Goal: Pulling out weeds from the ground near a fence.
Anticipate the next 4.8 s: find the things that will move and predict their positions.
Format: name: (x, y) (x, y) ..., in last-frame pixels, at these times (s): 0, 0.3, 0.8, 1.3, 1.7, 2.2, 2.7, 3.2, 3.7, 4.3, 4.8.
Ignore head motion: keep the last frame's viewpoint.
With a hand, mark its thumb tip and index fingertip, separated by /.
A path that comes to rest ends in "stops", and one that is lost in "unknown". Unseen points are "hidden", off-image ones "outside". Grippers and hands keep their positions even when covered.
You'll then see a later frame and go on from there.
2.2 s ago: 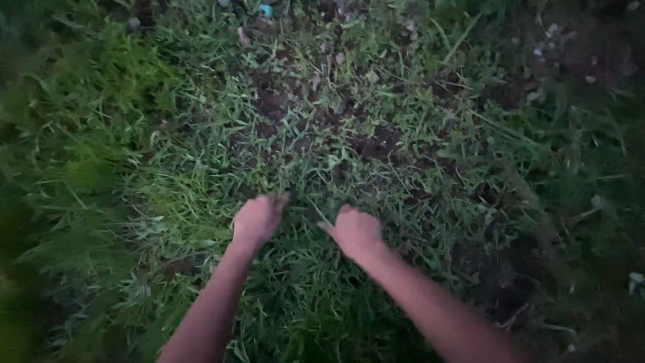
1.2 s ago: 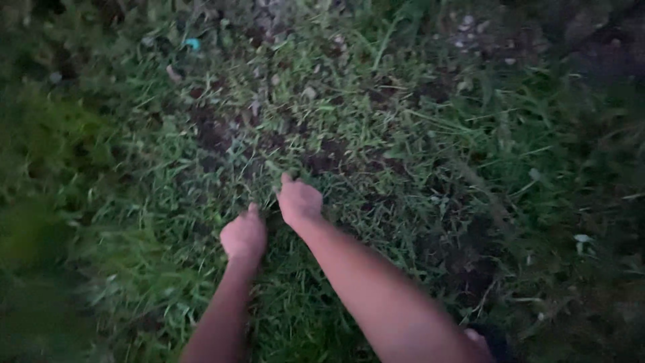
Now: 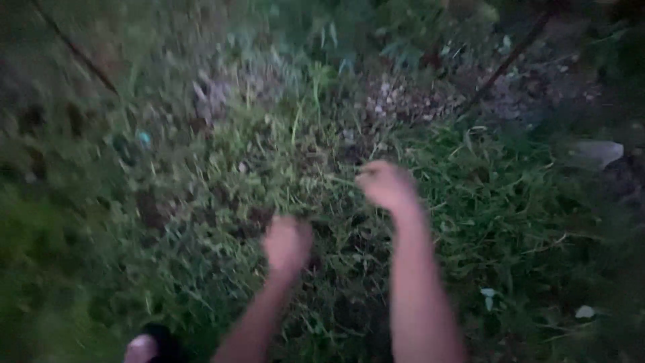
small bunch of weeds: hidden hidden hidden hidden (252, 180) (220, 153) (241, 166) (396, 128) hidden hidden hidden
left hand: (308, 229)/(297, 223) (283, 218)/(263, 205) (288, 201)/(278, 196) (278, 188)/(281, 179) (259, 188)/(256, 187) (230, 150)/(220, 160) (250, 172)/(246, 172) (402, 134)/(394, 136) (341, 215)/(327, 209) (272, 272)/(266, 267) (258, 280)/(255, 291)
right hand: (359, 182)/(361, 175) (299, 230)/(324, 206) (312, 210)/(318, 214) (307, 169)/(333, 179) (319, 187)/(324, 195) (313, 172)/(317, 192) (307, 178)/(317, 183) (468, 141)/(475, 160) (411, 186)/(421, 177) (255, 231)/(265, 229) (302, 256)/(313, 261)

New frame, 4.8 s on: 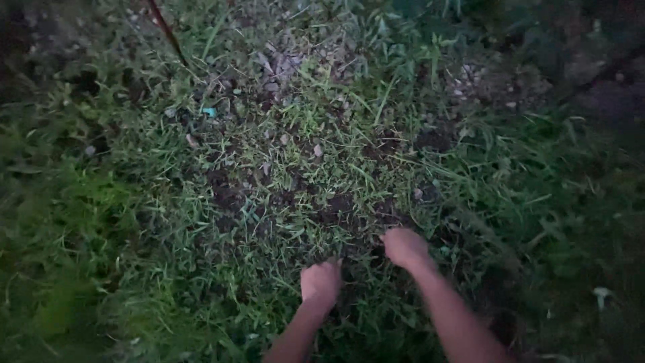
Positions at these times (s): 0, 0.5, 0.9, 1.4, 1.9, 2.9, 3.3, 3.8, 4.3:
left hand: (340, 264)/(333, 275) (324, 205)/(316, 208) (302, 202)/(304, 199) (274, 174)/(259, 172) (270, 179)/(268, 181) (275, 176)/(277, 175) (283, 173)/(276, 185) (283, 176)/(282, 178) (418, 178)/(418, 166)
right hand: (385, 240)/(394, 247) (357, 202)/(373, 217) (360, 198)/(365, 197) (311, 192)/(340, 189) (299, 197)/(305, 200) (338, 186)/(347, 194) (288, 188)/(306, 186) (377, 188)/(383, 190) (519, 234)/(498, 220)

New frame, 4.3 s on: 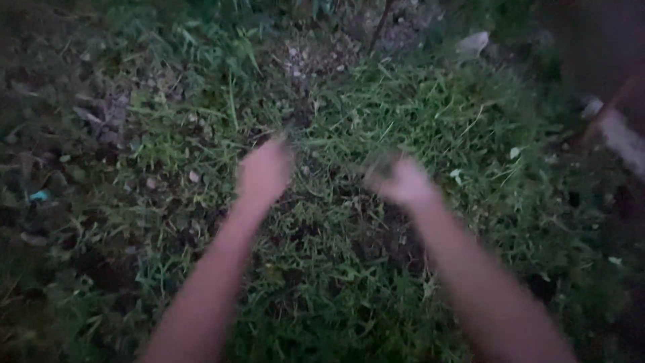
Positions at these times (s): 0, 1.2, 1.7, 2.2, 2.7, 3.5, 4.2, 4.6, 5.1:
weed clump with soil: hidden hidden (284, 253) (317, 234) (300, 238) (273, 243) (245, 265) (261, 245) (253, 243)
left hand: (289, 156)/(285, 146) (276, 266)/(268, 266) (273, 271)/(265, 274) (270, 231)/(267, 242) (193, 256)/(180, 249) (212, 254)/(213, 255) (216, 248)/(210, 250) (194, 257)/(192, 255) (173, 253)/(139, 258)
right hand: (388, 161)/(370, 159) (302, 240)/(311, 234) (279, 250)/(292, 253) (310, 229)/(308, 240) (268, 236)/(278, 222) (265, 240)/(273, 235) (237, 267)/(254, 260) (248, 247)/(258, 243) (187, 249)/(214, 227)

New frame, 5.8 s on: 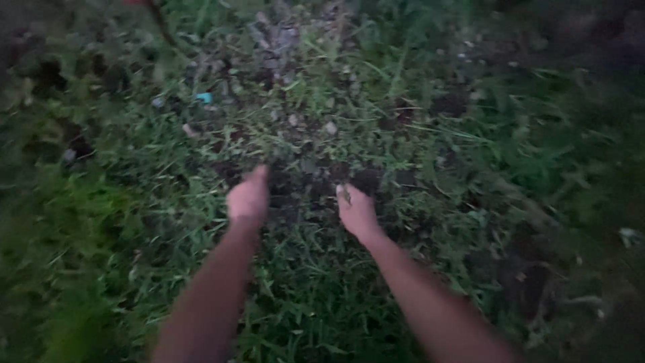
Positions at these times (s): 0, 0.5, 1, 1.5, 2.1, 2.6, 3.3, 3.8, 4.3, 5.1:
weed clump with soil: (346, 194) (508, 168) (429, 184) hidden hidden hidden hidden hidden hidden hidden
left hand: (259, 168)/(255, 190) (465, 160)/(456, 155) (364, 178)/(355, 166) outside/(6, 170) (130, 210)/(119, 195) (143, 222)/(145, 221) (145, 231)/(147, 225) (141, 241)/(144, 236) (82, 236)/(85, 223) (88, 240)/(82, 234)
right hand: (339, 188)/(344, 185) (506, 162)/(501, 153) (448, 168)/(446, 162) (194, 165)/(187, 166) (166, 200)/(159, 200) (169, 211)/(169, 208) (148, 227)/(147, 197) (140, 238)/(135, 214) (100, 220)/(106, 191) (112, 238)/(118, 201)

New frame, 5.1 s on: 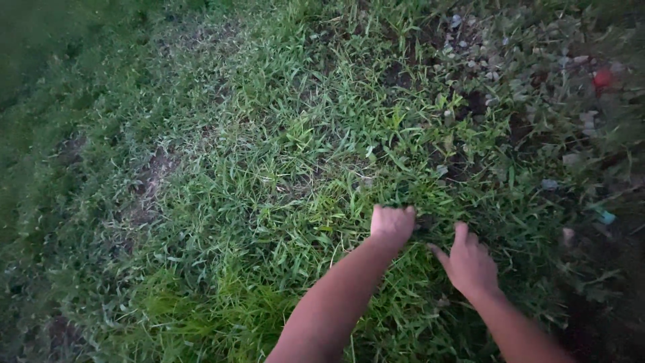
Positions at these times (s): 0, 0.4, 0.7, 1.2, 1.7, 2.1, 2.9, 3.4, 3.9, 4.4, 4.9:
bunch of leafy green weeds: (405, 205) (414, 217) (410, 220) (413, 230) hidden hidden (444, 216) (456, 214) (447, 208) (410, 206) (398, 227)
left hand: (408, 227)/(404, 217) (404, 220)/(404, 222) (401, 225)/(401, 227) (401, 249)/(406, 242) (443, 234)/(434, 206) (436, 217)/(428, 194) (423, 226)/(427, 216) (446, 209)/(440, 199) (438, 212)/(438, 199) (411, 213)/(406, 195) (396, 237)/(393, 226)
right hand: (434, 248)/(460, 227) (435, 250)/(460, 225) (432, 249)/(462, 224) (446, 256)/(466, 227) (442, 255)/(488, 215) (430, 246)/(491, 210) (434, 251)/(477, 225) (435, 248)/(488, 221) (454, 224)/(466, 217) (465, 228)/(465, 249) (448, 237)/(440, 240)

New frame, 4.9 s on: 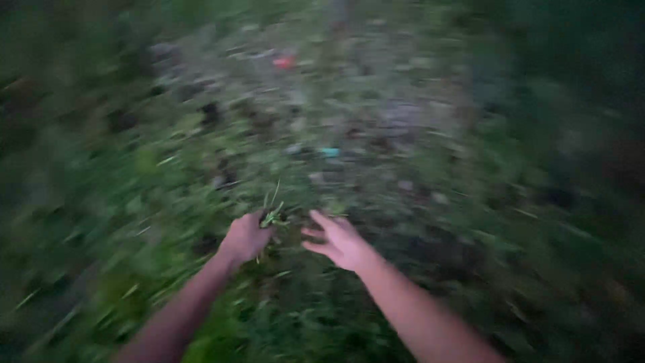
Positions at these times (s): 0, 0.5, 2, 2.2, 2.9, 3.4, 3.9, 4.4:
bunch of leafy green weeds: (271, 216) (482, 103) hidden hidden hidden hidden hidden hidden
left hand: (271, 227)/(267, 216) (466, 116)/(466, 54) (292, 170)/(288, 146) (300, 173)/(274, 156) (284, 177)/(282, 168) (283, 176)/(284, 173) (311, 162)/(279, 169) (289, 164)/(283, 179)
right hand: (315, 211)/(313, 214) (519, 117)/(504, 119) (362, 173)/(369, 148) (360, 169)/(372, 162) (367, 177)/(373, 178) stops

